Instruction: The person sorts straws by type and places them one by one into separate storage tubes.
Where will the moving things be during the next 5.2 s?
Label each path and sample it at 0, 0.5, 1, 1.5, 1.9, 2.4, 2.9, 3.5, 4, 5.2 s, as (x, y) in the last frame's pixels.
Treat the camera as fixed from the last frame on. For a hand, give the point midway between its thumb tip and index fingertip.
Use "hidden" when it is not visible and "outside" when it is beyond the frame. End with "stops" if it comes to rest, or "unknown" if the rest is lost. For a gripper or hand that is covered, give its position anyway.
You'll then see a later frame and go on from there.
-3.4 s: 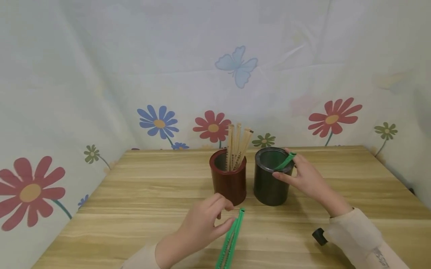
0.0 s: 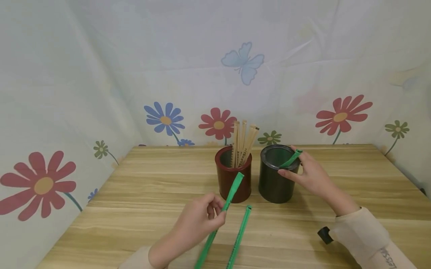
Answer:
green wrapped straw: (219, 220) (228, 200) (235, 165) (245, 148) (259, 148) (265, 153) (272, 155) (278, 161) stops
left hand: (219, 210) (221, 191) (227, 162) (237, 146) (249, 146) (257, 148) (266, 158) (266, 163) (248, 195) (231, 234)

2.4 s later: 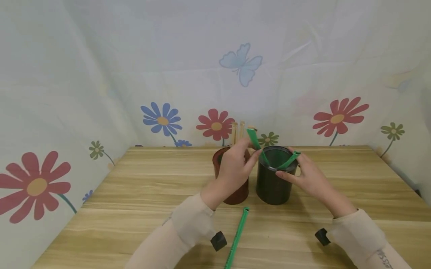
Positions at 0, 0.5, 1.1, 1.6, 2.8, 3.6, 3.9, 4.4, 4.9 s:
green wrapped straw: (263, 155) (270, 156) (274, 162) stops
green wrapped straw: (236, 240) (236, 240) (236, 240) (236, 240) (234, 236) (235, 227) (235, 219) (231, 207) (236, 179)
left hand: (255, 149) (264, 159) (264, 164) (245, 197) (228, 236) (231, 228) (230, 217) (230, 193) (232, 166)

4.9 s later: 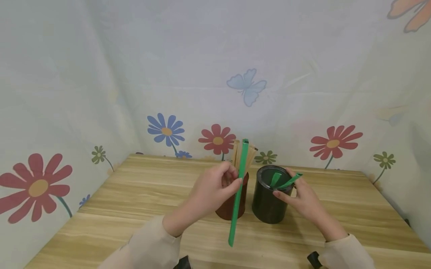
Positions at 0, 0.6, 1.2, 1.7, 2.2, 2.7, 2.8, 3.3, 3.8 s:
green wrapped straw: (238, 193) (247, 163) (254, 152) (263, 165) (269, 171) (280, 182) (281, 182) (285, 181) (285, 183)
left hand: (235, 180) (241, 157) (246, 146) (255, 156) (262, 171) (266, 181) (267, 182) stops

